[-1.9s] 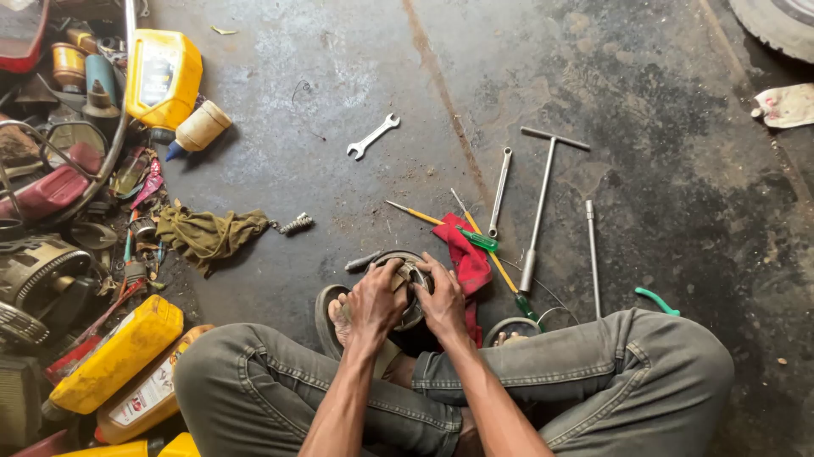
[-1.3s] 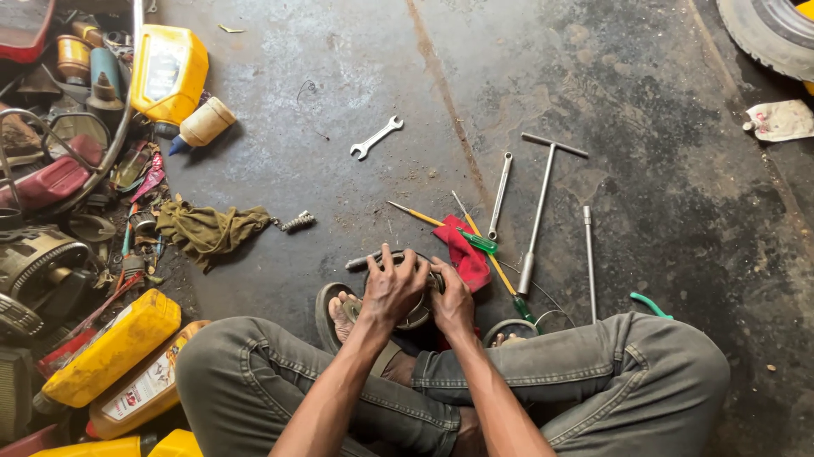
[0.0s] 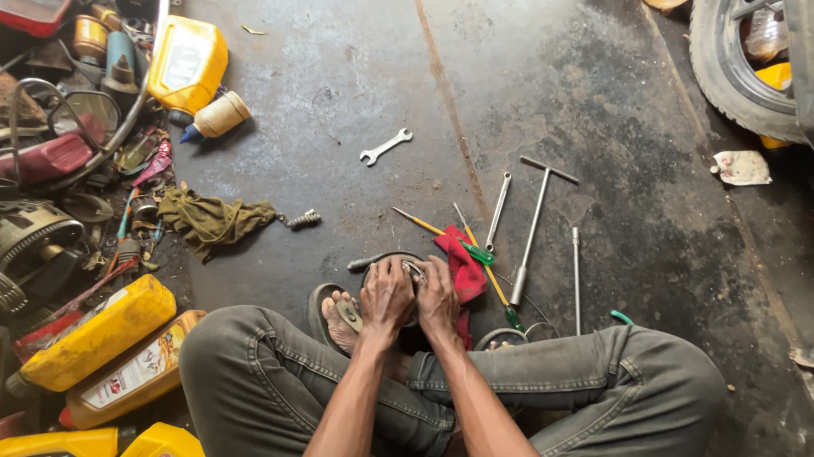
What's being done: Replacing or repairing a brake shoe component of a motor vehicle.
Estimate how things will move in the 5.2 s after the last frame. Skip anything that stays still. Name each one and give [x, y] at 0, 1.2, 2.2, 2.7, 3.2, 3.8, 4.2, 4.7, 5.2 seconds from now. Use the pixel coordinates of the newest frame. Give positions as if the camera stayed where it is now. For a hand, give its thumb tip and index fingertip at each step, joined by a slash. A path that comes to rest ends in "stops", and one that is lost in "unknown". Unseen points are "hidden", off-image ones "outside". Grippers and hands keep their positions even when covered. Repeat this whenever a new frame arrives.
left hand: [409, 272]/[399, 266] [411, 272]/[398, 270] [409, 278]/[388, 274] [413, 275]/[396, 268] [410, 273]/[400, 259] [402, 260]/[391, 258] [395, 266]/[383, 273] [393, 268]/[383, 272] [398, 270]/[394, 259]
right hand: [420, 278]/[421, 262] [421, 277]/[423, 265] [410, 299]/[439, 279] [423, 286]/[441, 286] [425, 283]/[443, 280] [438, 275]/[447, 276] [435, 278]/[444, 282] [438, 281]/[442, 286] [442, 285]/[439, 276]

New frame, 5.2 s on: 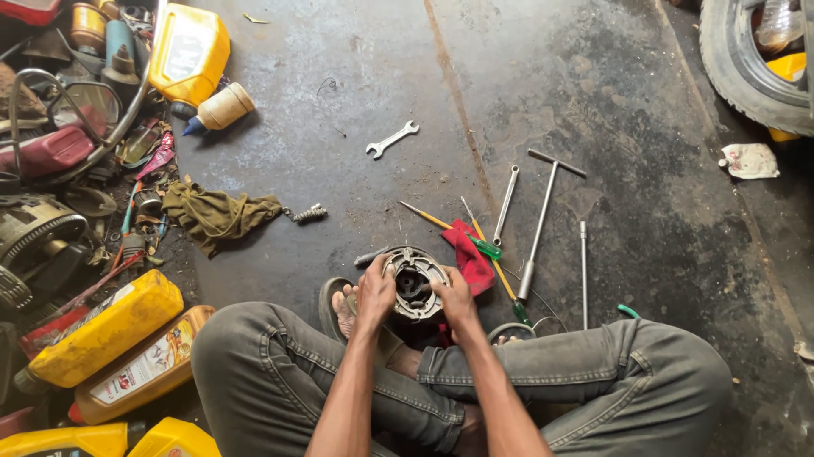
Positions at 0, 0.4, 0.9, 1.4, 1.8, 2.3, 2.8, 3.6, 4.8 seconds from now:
left hand: [390, 264]/[387, 254] [408, 268]/[389, 255] [403, 272]/[392, 264] [407, 269]/[403, 273] [402, 274]/[394, 277] [399, 274]/[398, 264] [401, 279]/[398, 265] [397, 277]/[393, 268] [394, 288]/[402, 260]
right hand: [434, 280]/[431, 271] [428, 268]/[430, 267] [429, 273]/[430, 267] [428, 267]/[427, 262] [428, 268]/[429, 265] [427, 269]/[427, 264] [425, 268]/[425, 265] [419, 285]/[420, 261] [416, 285]/[420, 264]

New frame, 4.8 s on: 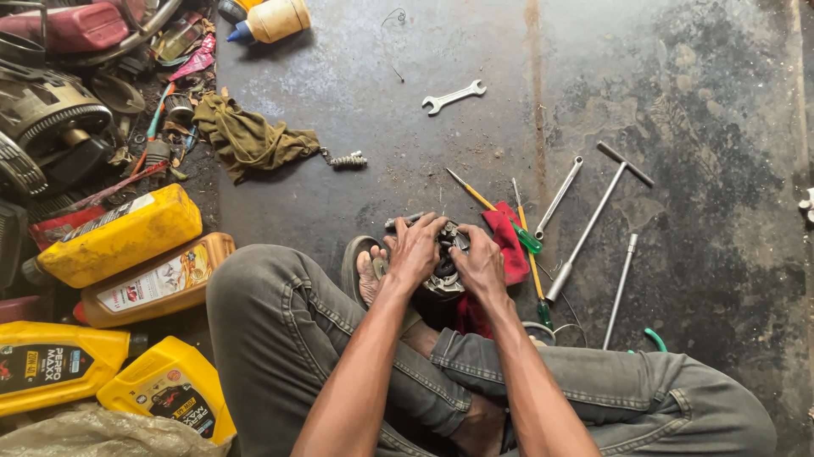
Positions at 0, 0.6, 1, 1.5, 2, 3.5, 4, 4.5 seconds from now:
left hand: [430, 246]/[444, 220] [430, 245]/[440, 216] [427, 244]/[439, 216] [424, 242]/[439, 217] [428, 246]/[443, 218] [435, 251]/[421, 231] [435, 251]/[420, 234] [436, 250]/[426, 228]

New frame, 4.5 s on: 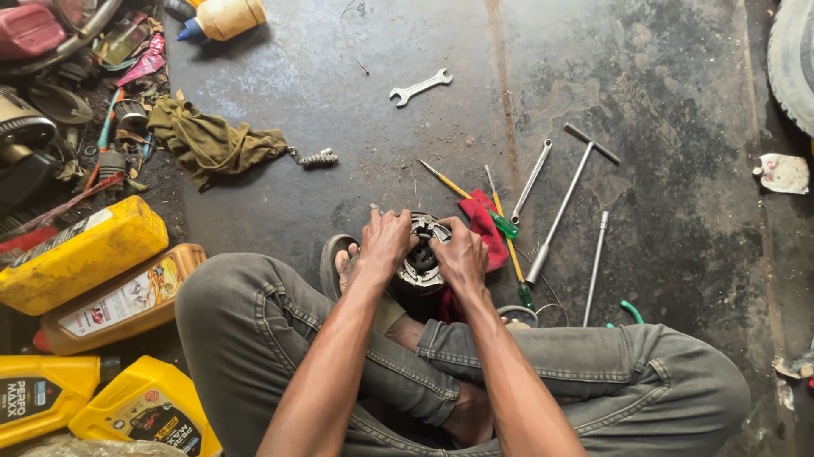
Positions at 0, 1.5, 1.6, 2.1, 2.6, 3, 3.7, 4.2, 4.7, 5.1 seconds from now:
pair of curved metal brake shoes: [422, 253] [428, 257] [430, 259] [436, 261] [432, 263] [431, 257] [439, 257] [436, 255] [442, 256] [446, 259]
left hand: [415, 242]/[403, 221] [417, 249]/[413, 214] [418, 250]/[410, 215] [426, 258]/[404, 217] [422, 261]/[409, 220] [421, 253]/[406, 215] [426, 254]/[402, 237] [422, 245]/[405, 237] [428, 247]/[418, 221] [435, 249]/[431, 222]
right hand: [433, 239]/[443, 223] [443, 247]/[457, 231] [445, 246]/[456, 229] [446, 249]/[458, 233] [439, 245]/[452, 228] [437, 240]/[448, 219] [441, 239]/[451, 219] [440, 240]/[450, 217] [448, 243]/[454, 221] [449, 250]/[457, 219]

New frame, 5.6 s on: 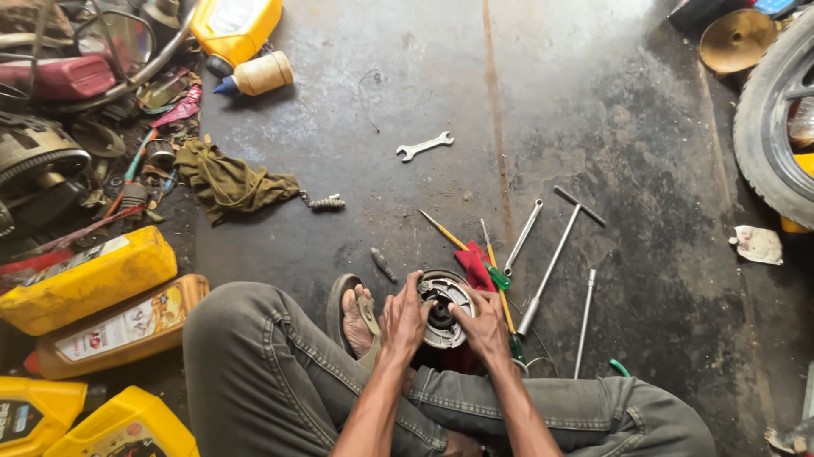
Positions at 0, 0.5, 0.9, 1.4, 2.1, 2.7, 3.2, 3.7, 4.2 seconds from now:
left hand: [434, 303]/[417, 271] [430, 303]/[413, 270] [440, 305]/[456, 279] [434, 300]/[437, 279] [457, 300]/[477, 290] [450, 297]/[446, 286] [438, 295]/[450, 279] [435, 288]/[450, 273] [421, 290]/[428, 273]
right hand: [452, 309]/[463, 287] [451, 307]/[461, 281] [451, 304]/[476, 272] [467, 312]/[474, 289] [452, 330]/[472, 296] [456, 321]/[461, 293] [467, 304]/[465, 286] [467, 302]/[462, 282] [467, 291]/[459, 274]

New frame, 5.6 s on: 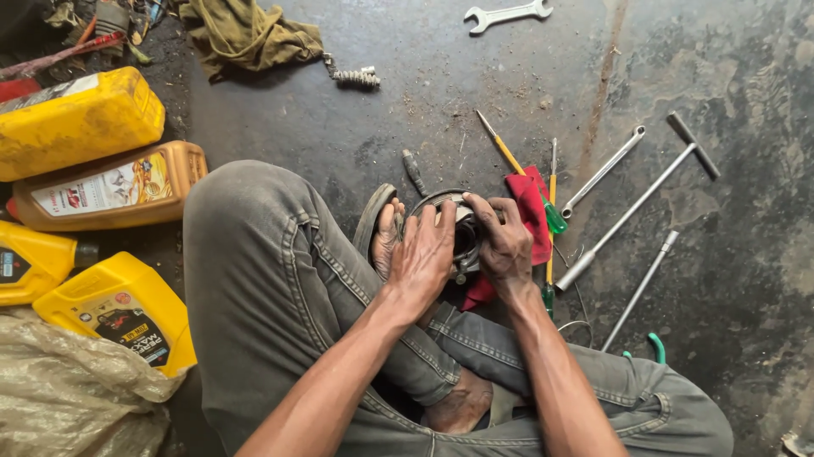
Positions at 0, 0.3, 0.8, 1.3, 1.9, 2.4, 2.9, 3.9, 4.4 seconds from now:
pair of curved metal brake shoes: [462, 237] [465, 243] [476, 257] [483, 269] [485, 278] [482, 284] [499, 263] stops
round brake backing plate: [453, 234] [455, 238] [467, 253] [475, 266] [475, 273] [472, 282] [495, 267] stops
left hand: [442, 252]/[446, 202] [441, 249]/[445, 213] [450, 263]/[464, 221] [459, 267]/[475, 235] [460, 269]/[478, 244] [457, 272]/[482, 248] [481, 229]/[509, 206] [473, 250]/[506, 211] [478, 245]/[505, 212]
right hand: [483, 221]/[469, 194] [487, 229]/[470, 201] [504, 249]/[490, 218] [504, 266]/[501, 234] [502, 282]/[509, 248] [476, 331]/[509, 256] [484, 301]/[540, 241] [480, 306]/[544, 246] [478, 307]/[545, 249]

